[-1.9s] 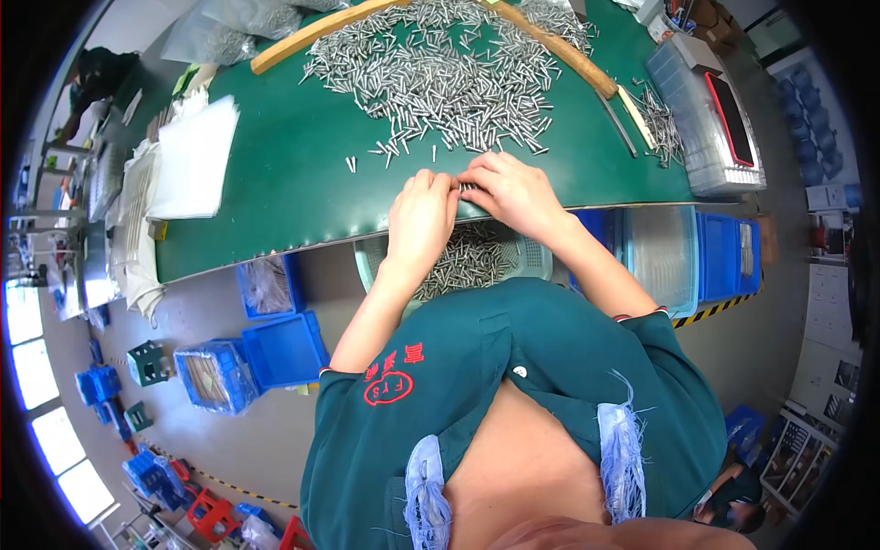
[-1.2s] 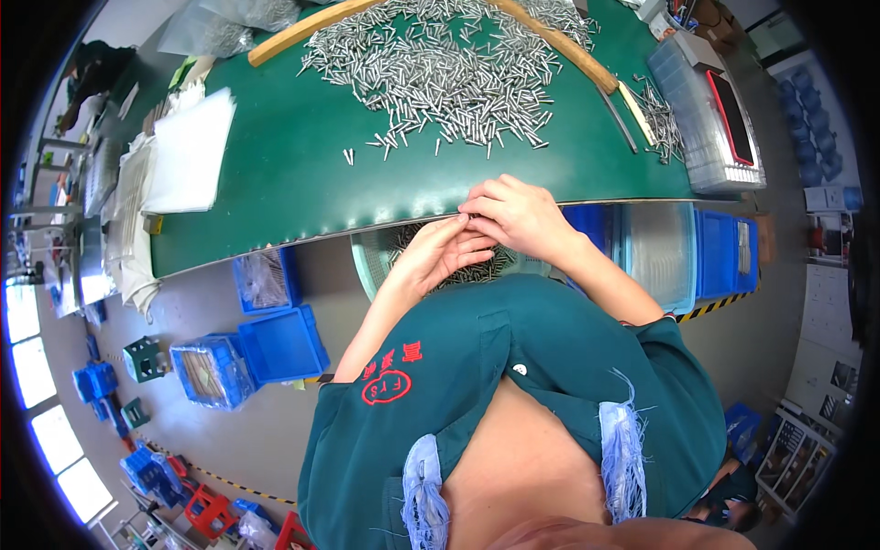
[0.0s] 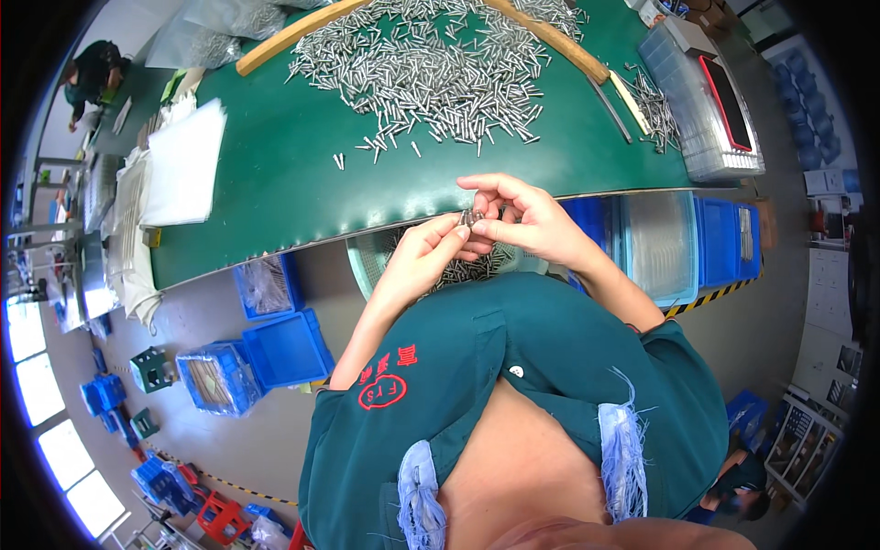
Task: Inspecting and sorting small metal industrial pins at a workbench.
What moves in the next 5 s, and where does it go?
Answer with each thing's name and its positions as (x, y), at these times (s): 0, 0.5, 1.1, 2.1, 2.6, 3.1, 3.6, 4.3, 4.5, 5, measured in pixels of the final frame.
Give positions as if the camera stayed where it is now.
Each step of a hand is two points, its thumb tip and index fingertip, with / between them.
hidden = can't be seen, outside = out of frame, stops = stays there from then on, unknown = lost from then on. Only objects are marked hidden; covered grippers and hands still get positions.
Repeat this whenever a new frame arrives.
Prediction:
small bunch of metal pins: (470, 217) (469, 215) (464, 210) (439, 193) (458, 211) (460, 213) (460, 220) (470, 216) (482, 198) hidden
single metal pin: hidden hidden hidden hidden hidden hidden hidden (450, 215) (440, 210) (426, 207)
left hand: (463, 228)/(482, 224) (465, 227)/(482, 230) (460, 218)/(473, 218) (439, 197)/(454, 194) (461, 224)/(463, 210) (460, 225)/(468, 221) (460, 230)/(467, 228) (454, 225)/(467, 220) (445, 219)/(460, 214) (428, 217)/(447, 212)
right hand: (479, 228)/(460, 186) (479, 226)/(457, 189) (476, 218)/(454, 185) (475, 163)/(455, 133) (468, 217)/(453, 196) (467, 213)/(453, 205) (468, 217)/(454, 212) (474, 204)/(451, 187) (486, 188)/(460, 176) (466, 246)/(456, 238)

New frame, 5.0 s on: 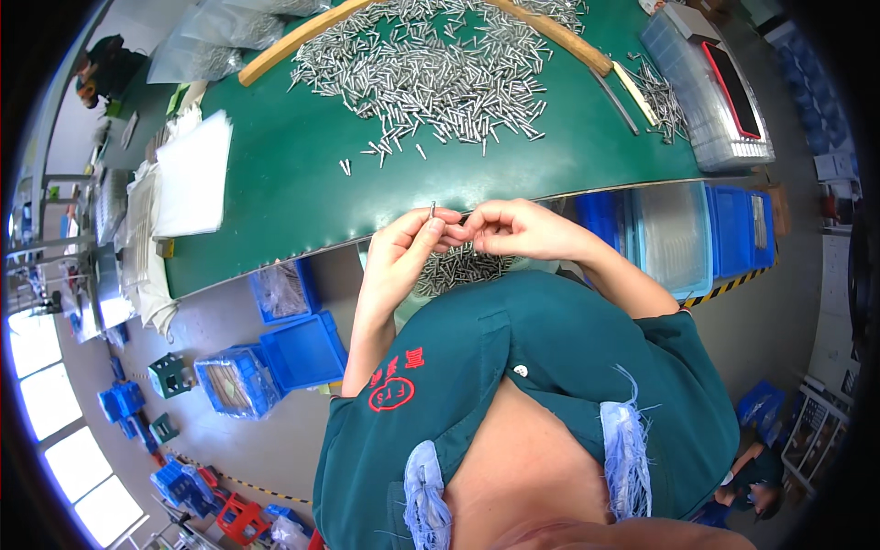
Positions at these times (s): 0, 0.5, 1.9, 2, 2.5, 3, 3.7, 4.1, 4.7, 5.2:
single metal pin: (433, 210) (443, 213) (453, 221) hidden hidden hidden hidden hidden hidden hidden
small bunch of metal pins: hidden hidden hidden hidden hidden (428, 170) (430, 168) (439, 197) (446, 193) (454, 193)
left hand: (435, 220)/(454, 214) (449, 223)/(459, 218) (460, 227)/(470, 226) (460, 228)/(466, 222) (335, 174)/(343, 154) (424, 177)/(416, 168) (420, 176)/(409, 162) (432, 207)/(428, 193) (434, 209)/(427, 194) (440, 206)/(432, 198)
right hand: (475, 247)/(465, 239) (465, 209)/(453, 206) (461, 221)/(454, 219) (461, 216)/(457, 214) (482, 174)/(478, 167) (455, 182)/(458, 175) (445, 183)/(440, 166) (454, 200)/(448, 184) (461, 202)/(456, 179) (459, 206)/(456, 181)

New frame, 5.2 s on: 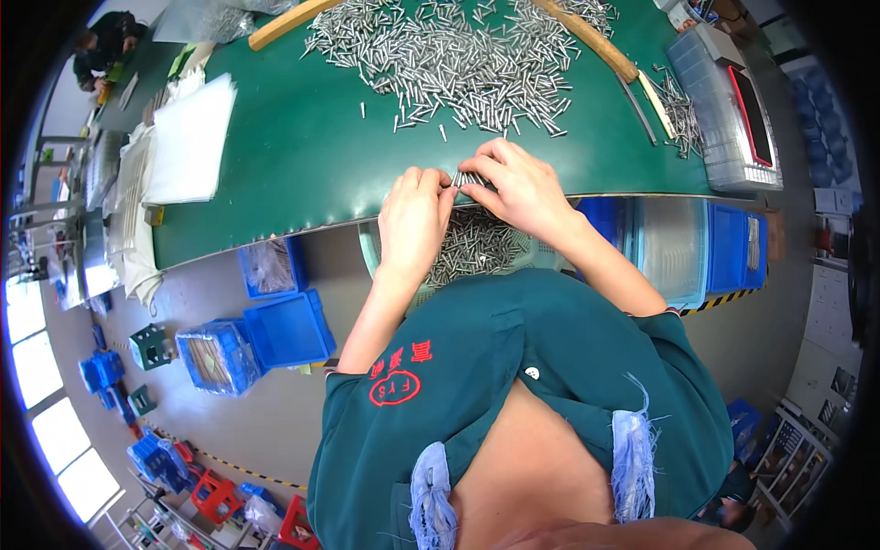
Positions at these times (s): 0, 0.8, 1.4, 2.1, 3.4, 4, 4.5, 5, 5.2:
small bunch of metal pins: (466, 180) (497, 202) (501, 200) (494, 210) (493, 218) hidden hidden hidden hidden
left hand: (451, 193)/(443, 184) (475, 201)/(502, 207) (490, 204)/(512, 210) (488, 212)/(506, 219) (477, 234)/(492, 238) (425, 198)/(438, 193) (448, 132)/(447, 117) (459, 170)/(464, 157) (455, 175)/(455, 158)
right hand: (470, 194)/(470, 168) (498, 208)/(492, 194) (506, 211)/(495, 187) (501, 222)/(487, 176) (496, 202)/(483, 214) (477, 231)/(466, 230) (494, 177)/(489, 162) (491, 171)/(487, 149) (486, 175)/(484, 154)

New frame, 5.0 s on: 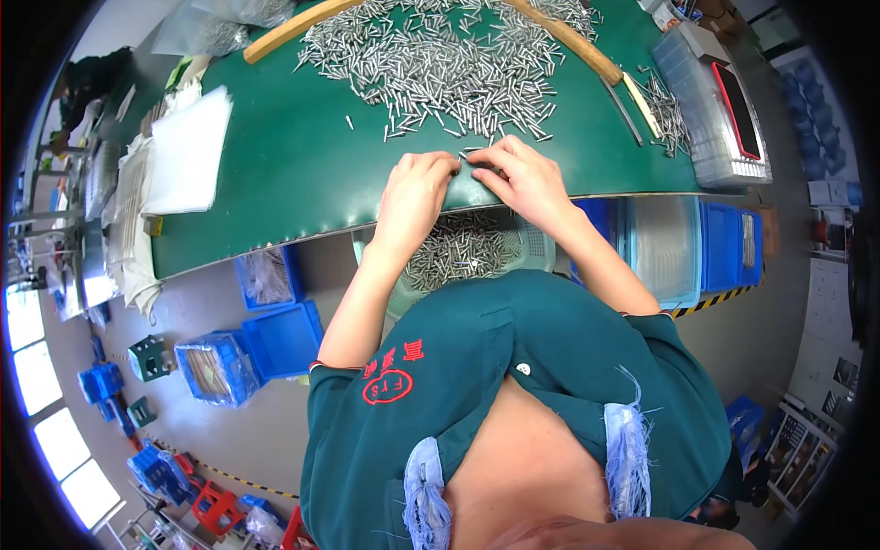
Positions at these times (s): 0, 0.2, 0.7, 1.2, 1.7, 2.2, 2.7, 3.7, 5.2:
small bunch of metal pins: (463, 157) (456, 171) (462, 177) (461, 173) (463, 184) (471, 184) (470, 179) (476, 212) (478, 216)
left hand: (448, 177)/(453, 165) (445, 183)/(443, 166) (446, 189)/(442, 180) (449, 188)/(446, 179) (459, 147)/(456, 131) (457, 192)/(454, 179) (456, 197)/(450, 178) (468, 208)/(490, 212) (474, 222)/(493, 232)
right hand: (479, 178)/(475, 156) (474, 181)/(472, 162) (483, 186)/(484, 173) (472, 178)/(471, 164) (468, 194)/(468, 178) (481, 192)/(478, 175) (485, 193)/(477, 166) (486, 221)/(476, 205) (489, 228)/(470, 191)

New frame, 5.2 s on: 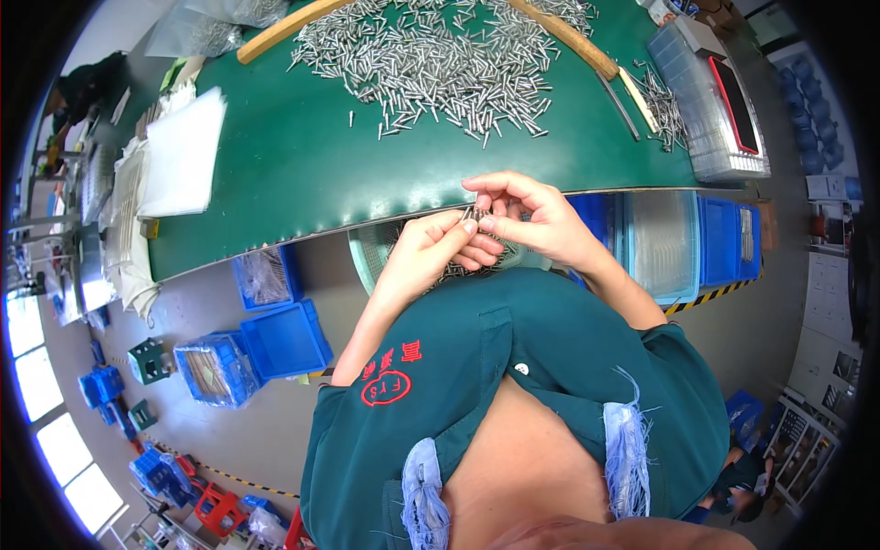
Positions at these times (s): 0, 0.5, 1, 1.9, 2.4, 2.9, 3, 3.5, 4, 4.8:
light green plastic basket: (450, 253) (450, 253) (450, 253) (450, 253) (450, 253) (450, 253) (450, 253) (450, 253) (445, 253) (429, 252)
small bunch of metal pins: (474, 213) (471, 214) (492, 207) hidden hidden hidden hidden hidden hidden hidden
single metal pin: hidden hidden (424, 200) (451, 221) (466, 244) hidden hidden hidden hidden hidden
left hand: (470, 219)/(490, 229) (472, 224)/(486, 235) (429, 206)/(451, 206) (459, 230)/(467, 230) (431, 221)/(441, 214) (408, 224)/(416, 213) (395, 226)/(404, 216) (364, 199)/(366, 179) (364, 264)/(353, 251) (355, 267)/(353, 257)
right hand: (485, 225)/(466, 188) (483, 218)/(464, 191) (496, 192)/(476, 180) (461, 218)/(454, 214) (461, 234)/(467, 243) (550, 45)/(547, 44) (577, 20)/(578, 20) (551, 69)/(544, 55) (532, 231)/(537, 219) (495, 211)/(494, 203)

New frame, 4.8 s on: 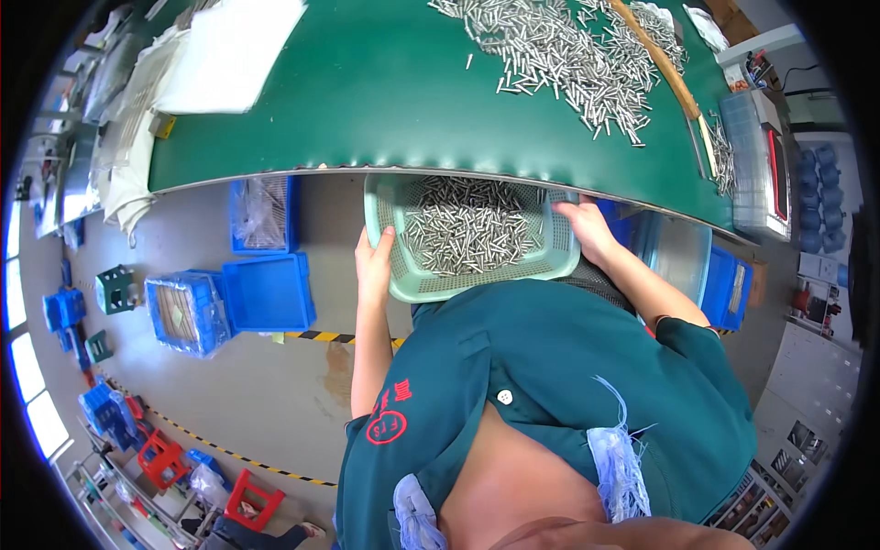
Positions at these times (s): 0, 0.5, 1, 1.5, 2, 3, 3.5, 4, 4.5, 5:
light green plastic basket: (470, 231) (489, 237) (507, 218) (505, 227) (510, 231) (512, 238) stops
large pile of metal pins: (571, 52) (571, 52) (571, 52) (571, 52) (571, 52) (556, 26) (548, 36) (549, 46) (562, 46) (561, 36)
left hand: (391, 229)/(387, 217) (402, 229)/(414, 223) (431, 200)/(428, 194) (419, 220)/(413, 199) (409, 231)/(391, 206) (539, 123)/(541, 64) (534, 151)/(527, 94) (465, 160)/(466, 145) (516, 151)/(516, 139) (524, 147)/(532, 118)
right hand: (553, 206)/(549, 198) (555, 227)/(557, 208) (572, 215)/(567, 212) (577, 213)/(575, 200) (589, 216)/(584, 207) (545, 133)/(556, 70) (546, 156)/(540, 103) (569, 151)/(573, 145) (550, 160)/(559, 151) (551, 183)/(550, 141)

